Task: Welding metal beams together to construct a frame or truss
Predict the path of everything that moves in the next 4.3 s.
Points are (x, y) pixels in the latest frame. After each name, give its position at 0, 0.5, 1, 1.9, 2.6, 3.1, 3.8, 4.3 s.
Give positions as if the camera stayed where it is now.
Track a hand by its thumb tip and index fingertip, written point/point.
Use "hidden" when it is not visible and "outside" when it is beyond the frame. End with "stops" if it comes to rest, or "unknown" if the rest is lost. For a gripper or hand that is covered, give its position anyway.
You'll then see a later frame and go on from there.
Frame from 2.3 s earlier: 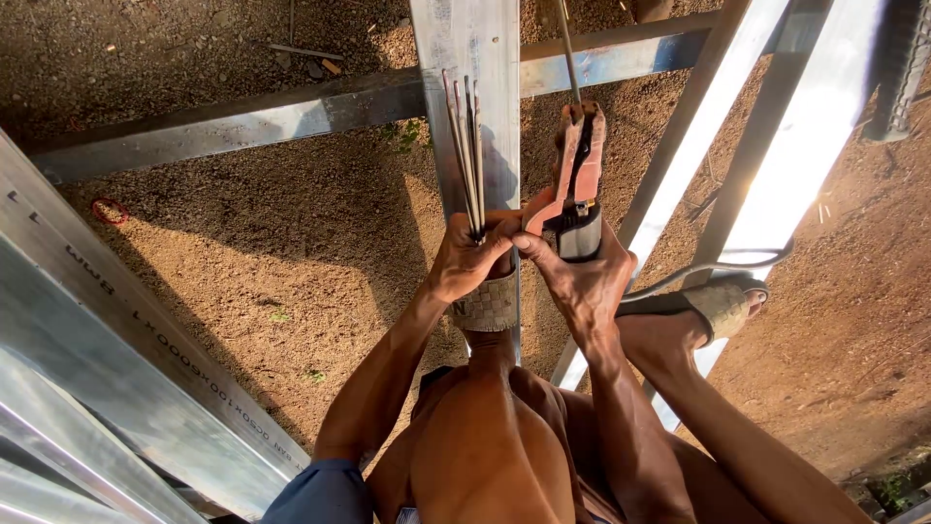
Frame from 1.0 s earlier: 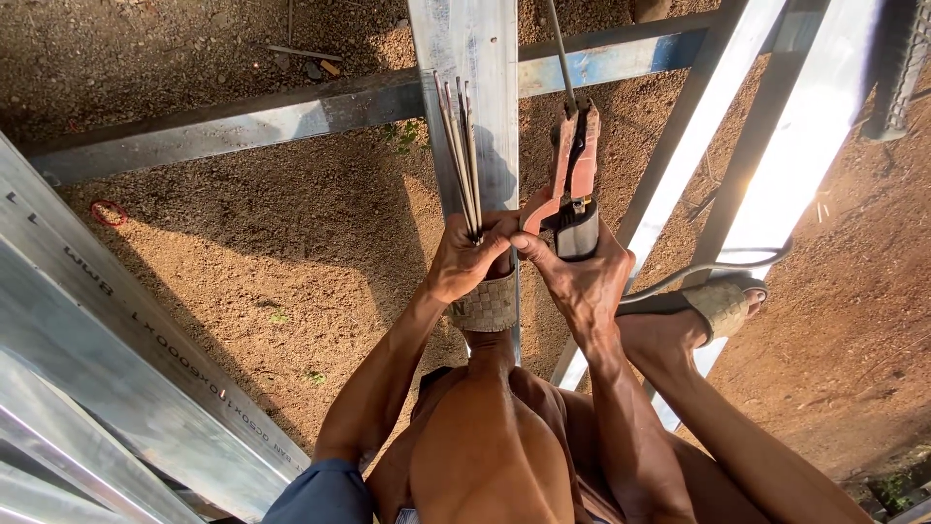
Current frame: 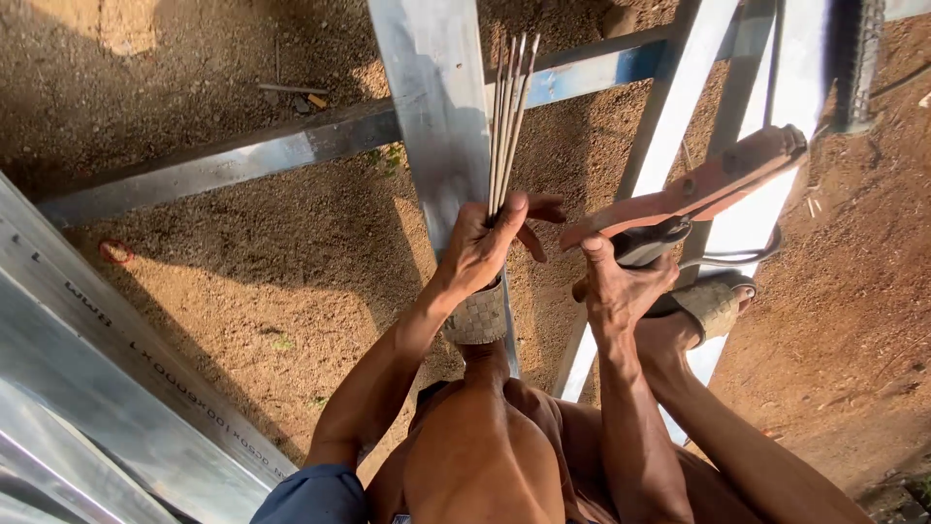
red electrode holder clamp: (662, 221) (821, 250) (897, 319) (644, 126) (657, 91) (665, 80) (667, 71) (669, 87)
bundle of welding rods: (506, 131) outside (751, 19) (568, 85) (614, 30) (631, 1) outside (607, 66)
claw hammer with green and black handle: (855, 44) (855, 44) (764, 91) (559, 197) (585, 144) (594, 131) (581, 126) (586, 178)
left hand: (527, 197)/(564, 197) (839, 24)/(810, 25) unknown
right hand: (586, 249)/(634, 239) (739, 234)/(706, 276) (850, 307)/(763, 312) (583, 138)/(589, 153) (597, 100)/(596, 131) (610, 86)/(605, 122) (608, 78)/(606, 118) (617, 89)/(612, 123)

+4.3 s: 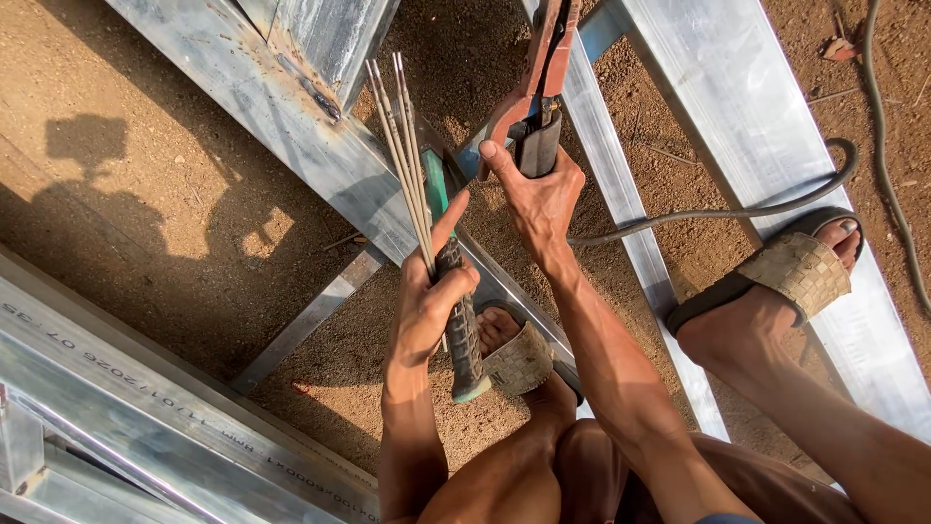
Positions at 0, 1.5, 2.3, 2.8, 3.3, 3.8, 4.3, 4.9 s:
bundle of welding rods: (407, 167) (450, 240) (458, 245) (461, 248) (464, 249) (463, 246) (467, 249) (473, 249)
claw hammer with green and black handle: (445, 247) (462, 309) (466, 314) stops
left hand: (479, 282)/(465, 199) (484, 341)/(485, 266) (492, 346)/(495, 271) stops

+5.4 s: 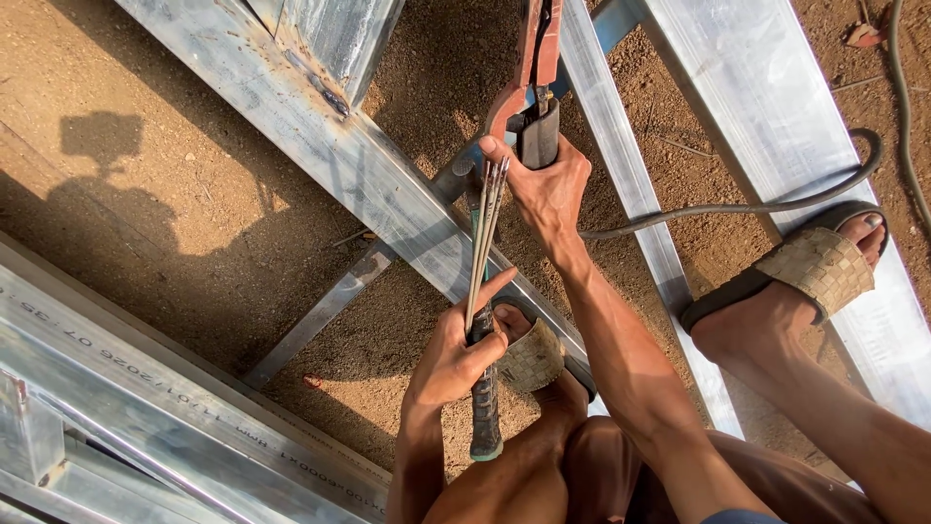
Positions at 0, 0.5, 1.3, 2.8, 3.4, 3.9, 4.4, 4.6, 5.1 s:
red electrode holder clamp: (538, 99) (536, 101) (533, 97) (528, 99) (527, 101) (533, 100) (549, 105) (560, 107) (592, 120)
bundle of welding rods: (483, 245) (485, 244) (484, 243) (487, 241) (487, 244) (489, 243) (494, 245) (498, 260) (412, 264)
claw hammer with green and black handle: (482, 311) (480, 311) (480, 311) (482, 309) (481, 310) (482, 311) (482, 313) (482, 320) (383, 287)
left hand: (501, 341)/(510, 270) (502, 341)/(511, 271) (499, 343)/(510, 271) (504, 337)/(515, 265) (502, 337)/(512, 269) (501, 338)/(511, 270) (503, 342)/(517, 267) (502, 355)/(515, 278) (422, 326)/(415, 287)
right hand: (483, 141)/(529, 149) (480, 145)/(525, 156) (481, 142)/(525, 153) (474, 145)/(518, 150) (480, 146)/(522, 150) (480, 143)/(524, 150) (489, 141)/(534, 149) (505, 146)/(557, 148) (539, 162)/(573, 173)

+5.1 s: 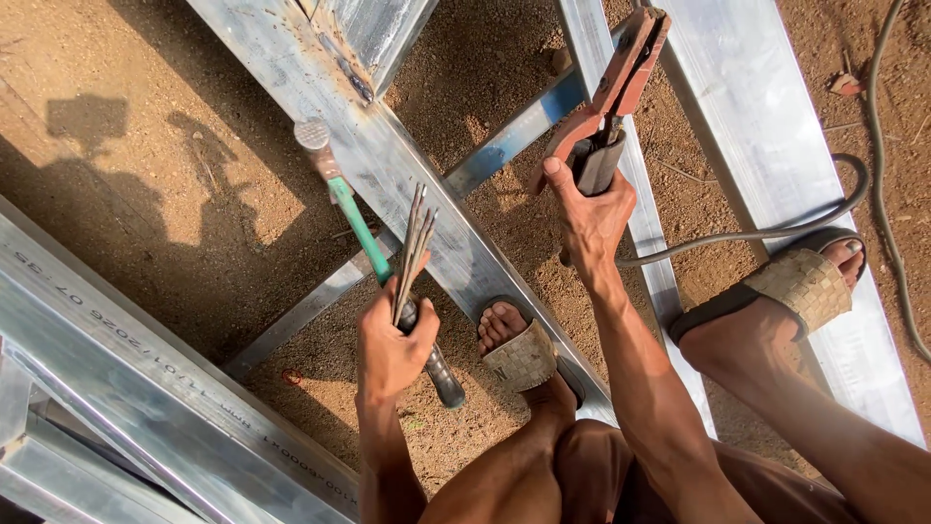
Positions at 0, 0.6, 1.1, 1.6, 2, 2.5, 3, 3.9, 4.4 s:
red electrode holder clamp: (602, 128) (655, 136) (618, 153) (823, 197) outside outside outside (901, 223) (873, 231)
bundle of welding rods: (413, 255) (393, 124) (334, 132) (407, 55) outside outside outside outside outside
claw hammer with green and black handle: (383, 274) (366, 170) (361, 160) (370, 172) stops
single bent welding rod: hidden hidden hidden hidden (846, 129) (846, 129) (846, 129) (740, 141) outside
left hand: (422, 311)/(418, 272) (395, 187)/(360, 154) (398, 195)/(356, 172) (433, 122)/(434, 117) outside outside outside (715, 151)/(708, 145) outside
right hand: (550, 162)/(579, 178) (592, 171)/(617, 207) (580, 190)/(603, 208) (790, 19)/(783, 69) outside (846, 305)/(881, 288) outside (894, 254)/outside (748, 201)/(729, 168)

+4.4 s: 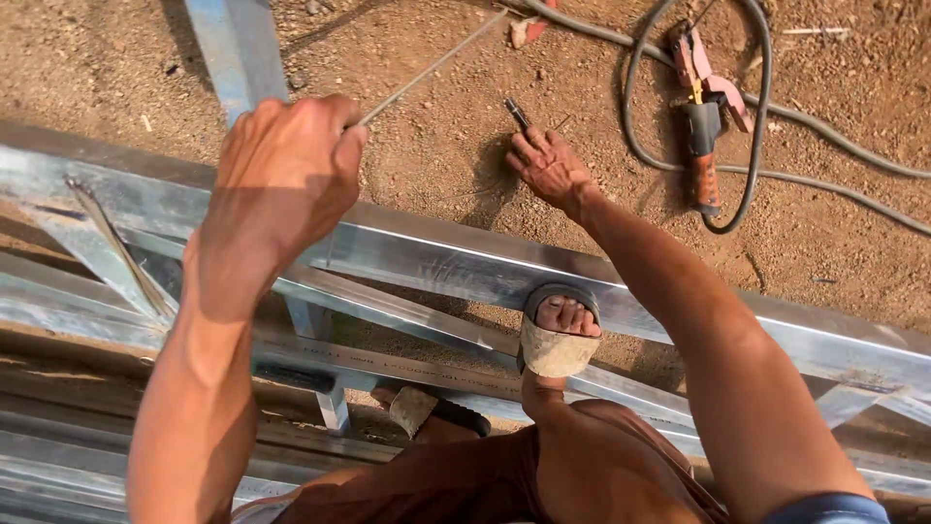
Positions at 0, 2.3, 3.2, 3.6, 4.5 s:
claw hammer with green and black handle: (269, 373) (269, 373) (269, 373) (269, 373) (251, 365)
single bent welding rod: (407, 84) (258, 443) (310, 493) (318, 516) (266, 454)
left hand: (342, 124)/(338, 180) (264, 495)/(277, 474) (305, 503)/(316, 490) (326, 518)/(336, 511) (297, 478)/(299, 451)
right hand: (542, 172)/(505, 154) outside (314, 480)/(320, 476) (309, 516)/(318, 514) (266, 387)/(240, 372)

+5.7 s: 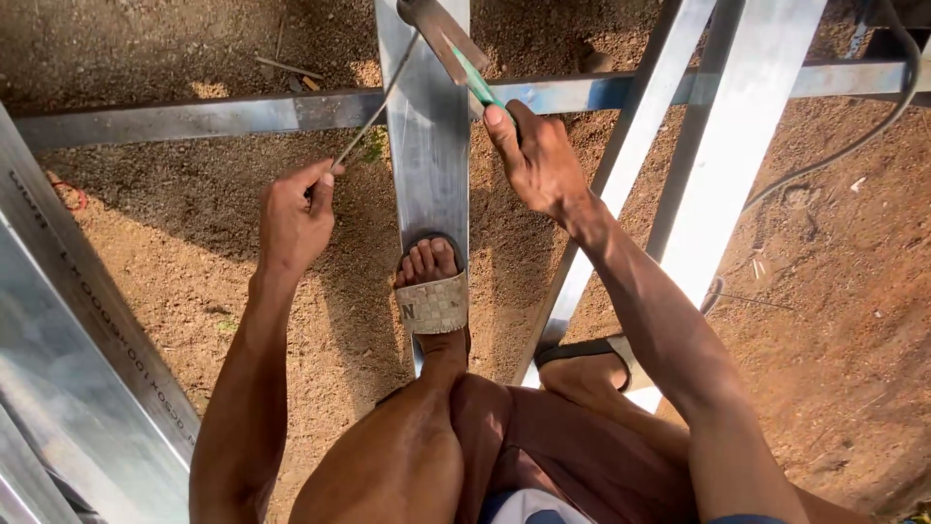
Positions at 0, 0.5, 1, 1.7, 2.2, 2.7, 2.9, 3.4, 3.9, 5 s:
claw hammer with green and black handle: (492, 105) (480, 188) (335, 180) (299, 210) (292, 202) (288, 230) (283, 217) (286, 191) (271, 216) (277, 214)
single bent welding rod: (381, 106) (354, 149) (253, 139) (248, 126) (239, 155) (224, 155) (220, 141) (218, 125) (214, 126) (202, 120)
left hand: (323, 187)/(335, 175) (327, 239)/(333, 222) (247, 242)/(243, 223) (234, 251)/(235, 233) (218, 245)/(215, 227) (208, 246)/(202, 231) (205, 234)/(202, 216) (203, 224)/(201, 205) (206, 218)/(210, 200) (237, 208)/(253, 203)
right hand: (496, 127)/(493, 145) (484, 197)/(496, 211) (319, 186)/(329, 184) (296, 218)/(313, 221) (285, 213)/(303, 221) (279, 240)/(295, 238) (278, 223)/(292, 229) (275, 228)/(294, 220) (263, 225)/(279, 229) (266, 218)/(284, 226)

